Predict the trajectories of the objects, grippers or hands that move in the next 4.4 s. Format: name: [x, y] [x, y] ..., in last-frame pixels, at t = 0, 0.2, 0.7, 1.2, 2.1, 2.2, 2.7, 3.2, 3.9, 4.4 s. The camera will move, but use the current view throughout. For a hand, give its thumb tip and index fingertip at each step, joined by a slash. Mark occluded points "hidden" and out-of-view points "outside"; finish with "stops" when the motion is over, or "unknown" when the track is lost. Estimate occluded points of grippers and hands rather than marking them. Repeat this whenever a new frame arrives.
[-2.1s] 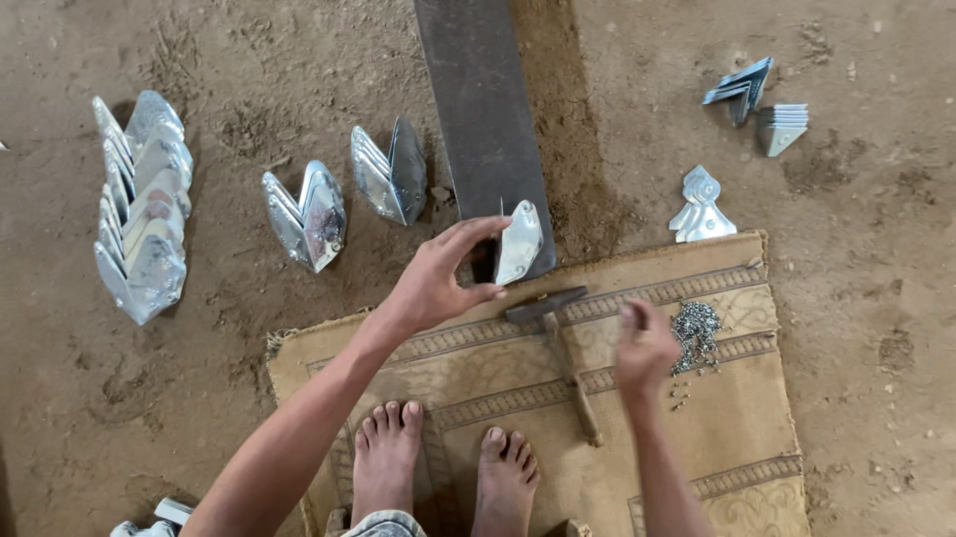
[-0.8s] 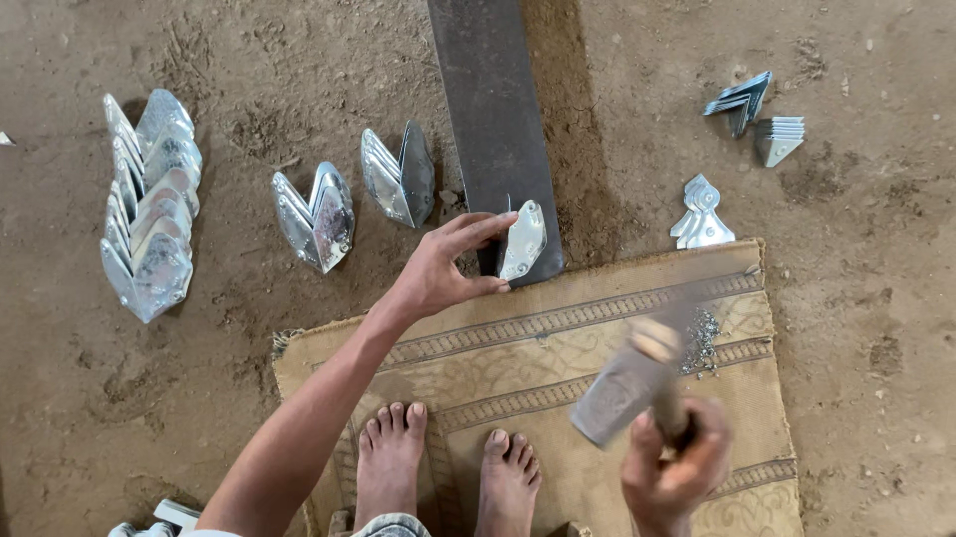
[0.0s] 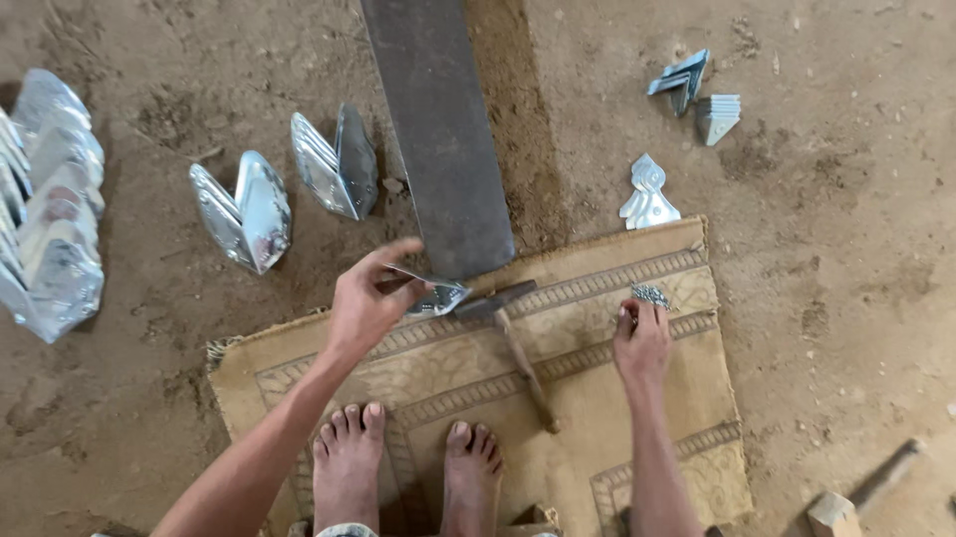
wooden-handled hammer: [515, 343] [515, 343] [515, 343] [530, 334] [580, 346] [620, 395] [692, 497] [509, 361] [492, 375] [492, 375]
shiny metal corner bracket: [430, 294] [440, 255] [424, 208] [456, 237] [461, 238] [460, 237] [460, 238] [390, 231] [356, 142] [349, 178]
left hand: [420, 288]/[412, 249] [430, 238]/[425, 227] [406, 204]/[407, 195] [444, 226]/[441, 211] [452, 221]/[445, 211] [451, 222]/[445, 211] [450, 223]/[442, 213] [354, 206]/[357, 235] [359, 141]/[339, 110] [284, 213]/[211, 173]
right hand: [620, 314]/[624, 310] [620, 321]/[624, 319] [470, 276]/[480, 268] [554, 398]/[556, 398] [576, 396]/[581, 384] [573, 403]/[581, 387] [611, 417]/[617, 401] [561, 375]/[568, 367] [631, 347]/[639, 349] [633, 359]/[638, 360]

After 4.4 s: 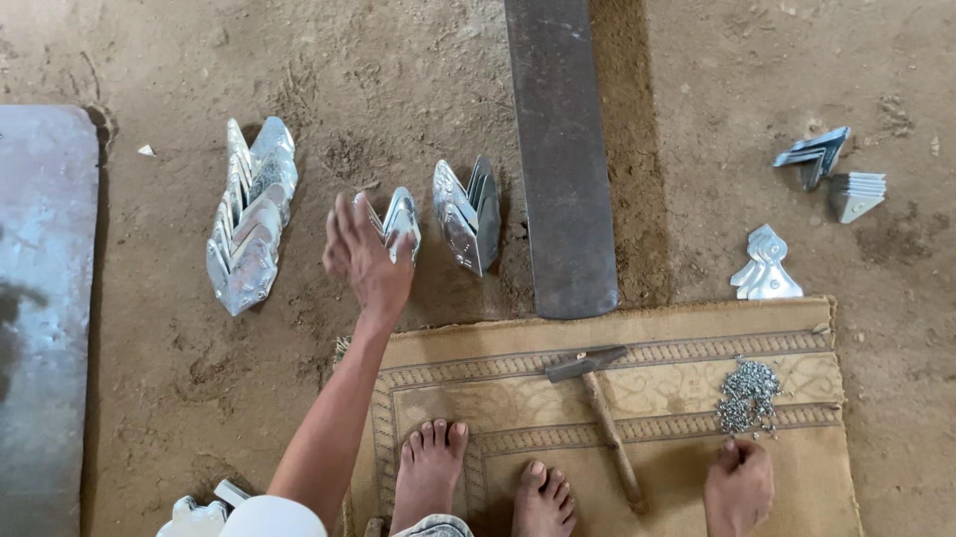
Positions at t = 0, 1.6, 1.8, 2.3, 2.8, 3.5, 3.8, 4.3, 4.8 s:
wooden-handled hammer: [605, 412] [605, 412] [605, 412] [606, 411] [634, 368] [772, 453] [790, 529] [619, 394] [619, 394]
shiny metal corner bracket: [391, 227] [546, 284] [534, 279] [530, 280] [537, 284] [539, 286] [538, 286] [550, 294] [568, 277]
left hand: [408, 239]/[361, 200] [522, 283]/[529, 252] [516, 271]/[517, 257] [517, 275]/[518, 269] [522, 272]/[524, 253] [525, 272]/[531, 255] [522, 276]/[526, 259] [536, 344]/[521, 270] [552, 321]/[546, 241]
right hand: [729, 443]/[735, 446] [643, 383]/[646, 380] [584, 365]/[587, 357] [609, 451]/[630, 447] [618, 425]/[633, 416] [723, 476]/[731, 448] [706, 472]/[703, 438] [694, 433]/[711, 432] [624, 402]/[628, 393]

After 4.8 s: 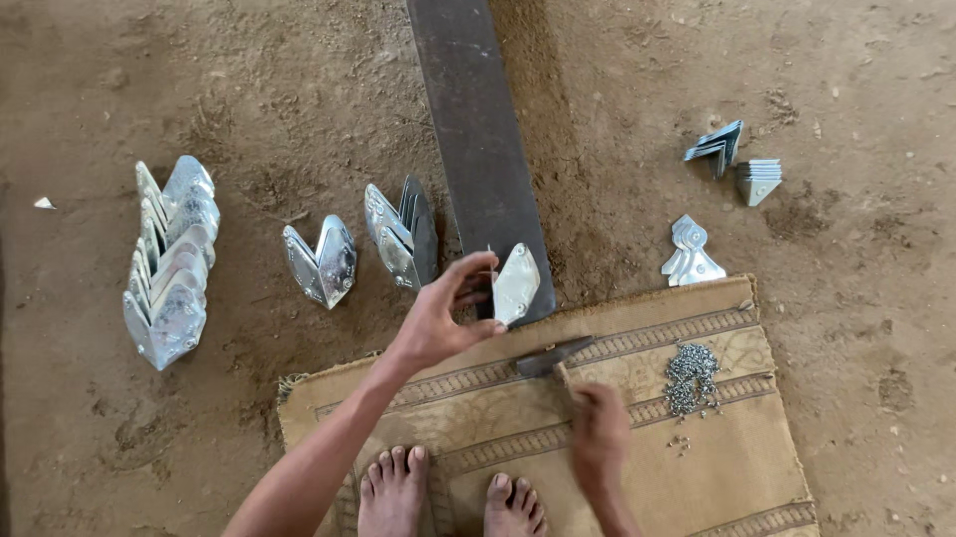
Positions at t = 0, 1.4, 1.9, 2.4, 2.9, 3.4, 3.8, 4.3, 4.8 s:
wooden-handled hammer: [565, 380] [809, 488] [563, 412] [563, 416] [563, 416] [563, 416] [578, 404] [622, 375] [592, 401]
shiny metal corner bracket: [511, 285] [514, 285] [475, 327] [504, 284] [509, 295] [491, 279] [499, 293] [501, 295] [492, 306]
left hand: [501, 331]/[486, 253] [506, 330]/[496, 254] [464, 319]/[444, 296] [490, 273]/[494, 278] [502, 280]/[494, 273] [469, 267]/[477, 270] [490, 281]/[487, 271] [494, 281]/[487, 274] [473, 284]/[462, 299]
right hand: [585, 400]/[588, 391] [716, 459]/[730, 443] [598, 443]/[602, 433] unknown

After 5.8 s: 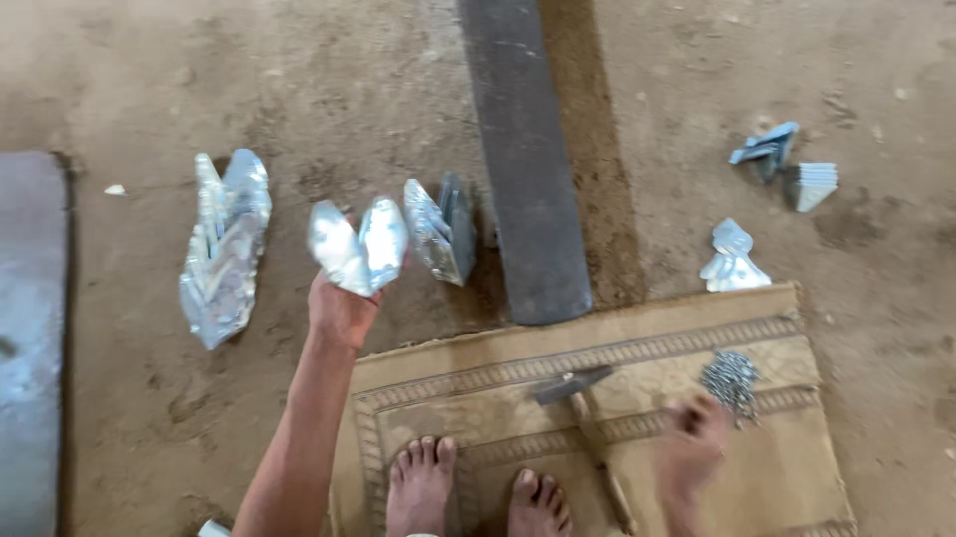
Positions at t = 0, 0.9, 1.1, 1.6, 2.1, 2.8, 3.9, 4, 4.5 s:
wooden-handled hammer: [592, 433] [632, 412] [637, 404] [720, 501] [635, 368] [635, 368] [661, 395] [606, 359] [738, 462]
shiny metal corner bracket: [358, 248] [526, 309] [528, 308] [518, 295] [515, 293] [528, 276] [553, 287] [553, 285] [547, 266]
left hand: [337, 237]/[356, 212] [514, 297]/[521, 278] [517, 292]/[530, 272] [503, 282]/[516, 264] [500, 343]/[460, 261] [498, 293]/[488, 225] [541, 332]/[539, 252] [541, 332]/[542, 253] [539, 312]/[528, 234]
right hand: [675, 406]/[691, 399] [625, 488]/[629, 478] [616, 446]/[621, 449] [627, 439]/[640, 420] [689, 459]/[691, 452] [550, 335]/[559, 323] [637, 463]/[638, 456] [613, 440]/[621, 450] [633, 424]/[652, 411]

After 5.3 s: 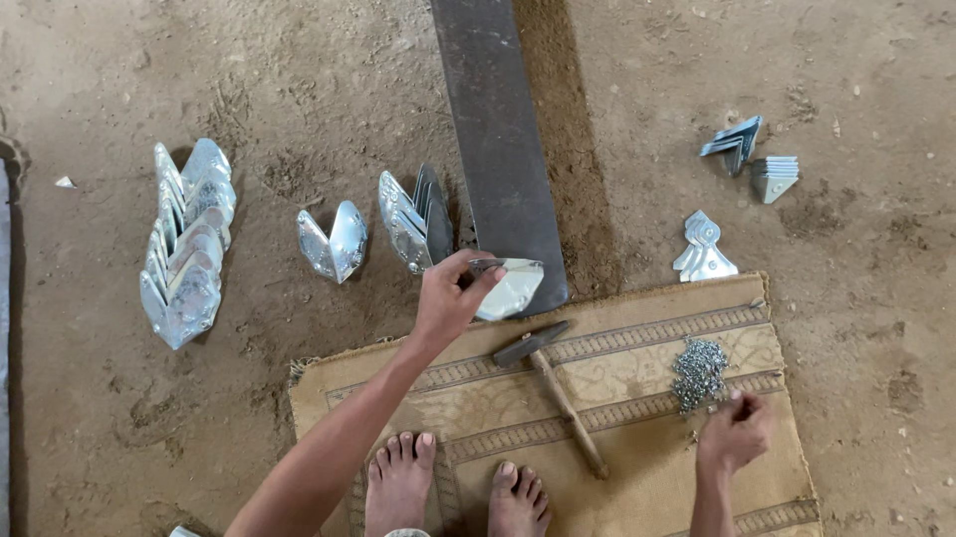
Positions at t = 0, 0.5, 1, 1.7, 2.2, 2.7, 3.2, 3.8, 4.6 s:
wooden-handled hammer: [556, 388] [556, 388] [639, 390] [640, 417] [583, 383] stops
shiny metal corner bracket: [508, 286] [506, 265] [518, 278] [518, 279] [408, 233] [421, 227] hidden hidden hidden
shiny metal corner bracket: hidden hidden hidden hidden [330, 236] [337, 241] [309, 239] [304, 227] [492, 275]
left hand: [499, 274]/[493, 262] [492, 254]/[494, 249] [508, 264]/[501, 256] [513, 264]/[503, 253] [410, 222]/[404, 238] [346, 243]/[300, 208] [278, 251]/[226, 233] [336, 232]/[280, 193] [478, 267]/[479, 254]
right hand: [735, 393]/[737, 395] [545, 328]/[553, 324] [636, 461]/[627, 453] [603, 409]/[604, 409] [677, 374]/[701, 369] [718, 385]/[723, 395] [719, 413]/[720, 409] [668, 404]/[670, 396] [540, 317]/[545, 306]

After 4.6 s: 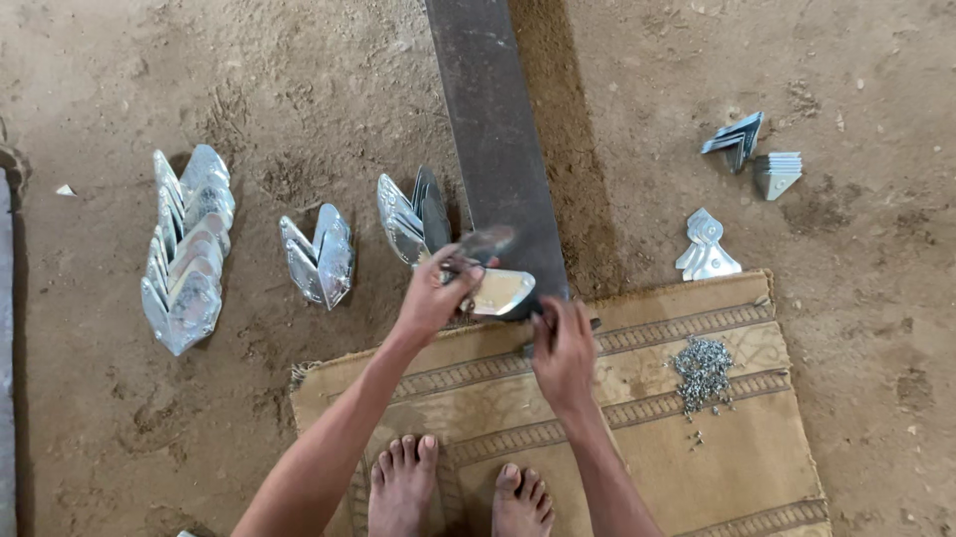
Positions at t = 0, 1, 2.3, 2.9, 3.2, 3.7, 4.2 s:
wooden-handled hammer: [586, 331] [628, 377] [587, 386] [587, 386] [600, 390] [576, 348] [677, 454]
shiny metal corner bracket: [493, 276] [501, 286] [520, 288] [501, 260] [521, 276] stops
left hand: [479, 268]/[479, 255] [486, 273]/[497, 249] [507, 323]/[483, 233] [473, 278]/[465, 213] [503, 303]/[493, 224] [514, 311]/[512, 235] [515, 313]/[508, 238]
right hand: [542, 318]/[546, 307] [619, 425]/[620, 413] [725, 374]/[727, 373] [531, 320]/[537, 305] [606, 435]/[624, 430] [596, 425]/[604, 432] [617, 414]/[613, 428]

